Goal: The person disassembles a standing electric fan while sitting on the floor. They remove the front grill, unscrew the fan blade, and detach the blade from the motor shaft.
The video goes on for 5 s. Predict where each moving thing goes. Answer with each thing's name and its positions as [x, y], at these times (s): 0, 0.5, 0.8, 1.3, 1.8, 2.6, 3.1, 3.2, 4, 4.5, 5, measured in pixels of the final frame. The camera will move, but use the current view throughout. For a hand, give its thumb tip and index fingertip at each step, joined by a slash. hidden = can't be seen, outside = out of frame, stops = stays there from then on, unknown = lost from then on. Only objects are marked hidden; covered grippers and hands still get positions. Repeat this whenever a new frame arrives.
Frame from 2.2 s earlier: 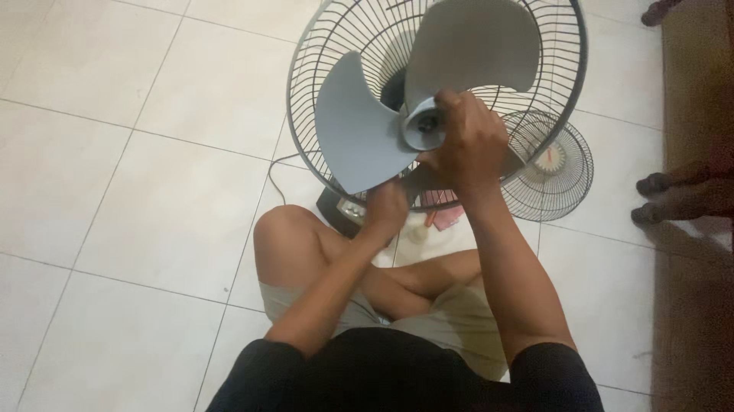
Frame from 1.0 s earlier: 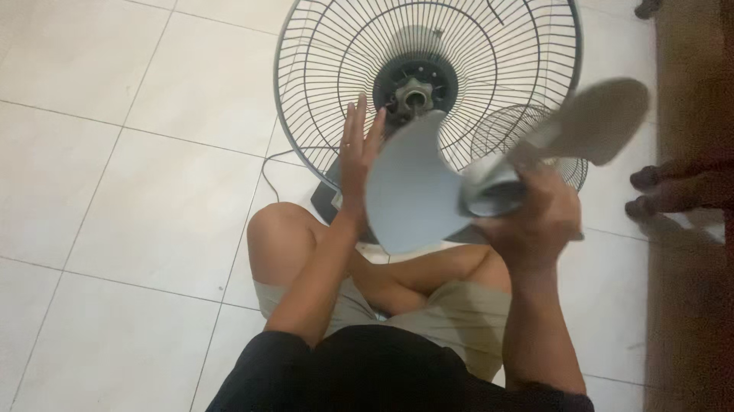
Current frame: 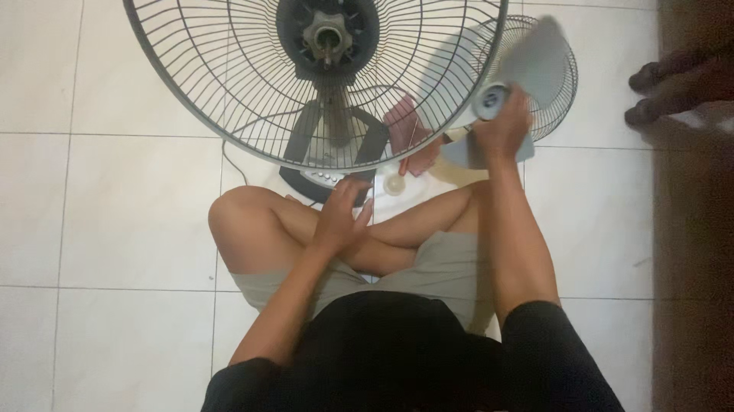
grey three-blade fan propeller: [493, 103] [442, 119] [406, 135] stops
grey star-shaped plastic lock nut: [327, 37] [327, 37] [327, 37] [327, 37] [321, 35] [324, 36] [316, 33] [313, 36] [305, 37] [316, 41] [314, 41]
left hand: [370, 203]/[367, 187] [349, 197]/[340, 181] [297, 163]/[302, 153] [235, 143]/[249, 101] [289, 157]/[273, 120] [286, 154]/[273, 117] [285, 154]/[273, 117] [283, 154]/[270, 117] [282, 156]/[270, 120] stops
right hand: [476, 118]/[510, 84] [437, 145]/[449, 112] [486, 123]/[497, 115] [317, 72]/[335, 24] [312, 58]/[313, 4] [335, 53]/[298, 24] [294, 50]/[310, 11] [300, 60]/[298, 18] [312, 60]/[277, 15] [311, 62]/[314, 21] [303, 71]/[310, 1]

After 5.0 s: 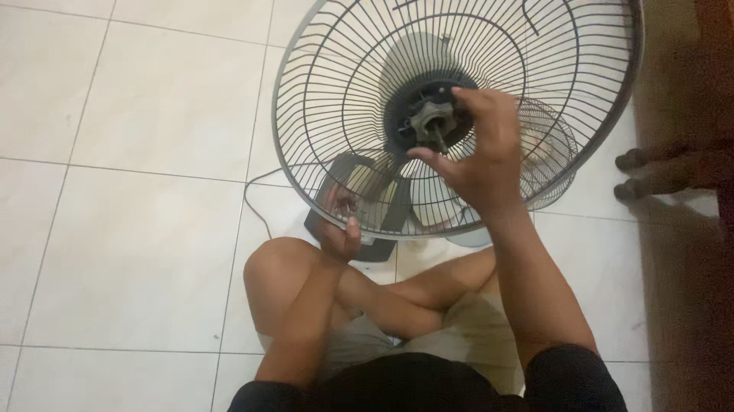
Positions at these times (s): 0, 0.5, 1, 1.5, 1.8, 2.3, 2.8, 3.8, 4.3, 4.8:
right hand: [419, 148]/[454, 95] [417, 152]/[452, 105] [434, 155]/[435, 113] [424, 154]/[436, 112] [419, 145]/[427, 106] [417, 156]/[417, 115] [407, 143]/[433, 100] [409, 133]/[441, 95] [410, 129]/[447, 99] [414, 125]/[448, 95]

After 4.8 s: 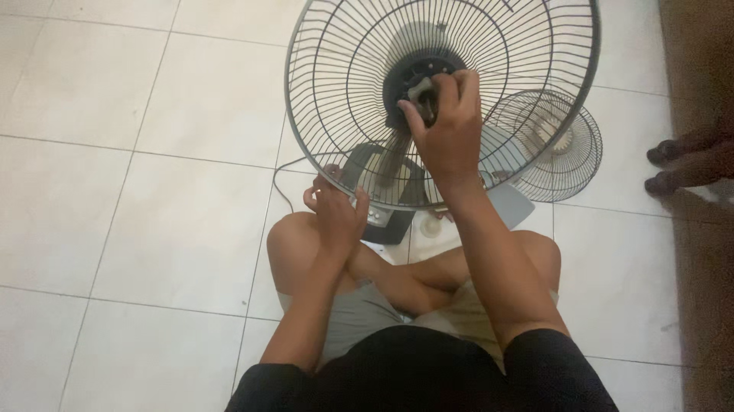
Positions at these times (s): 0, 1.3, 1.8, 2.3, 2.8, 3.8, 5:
grey star-shaped plastic lock nut: [427, 96] [416, 108] stops
left hand: [361, 190]/[344, 173] [359, 199]/[360, 184] stops
right hand: [405, 106]/[432, 76] [395, 126]/[412, 93] [398, 127]/[428, 87] [413, 133]/[410, 93] [403, 129]/[420, 86] [399, 137]/[401, 93] [400, 121]/[416, 92]

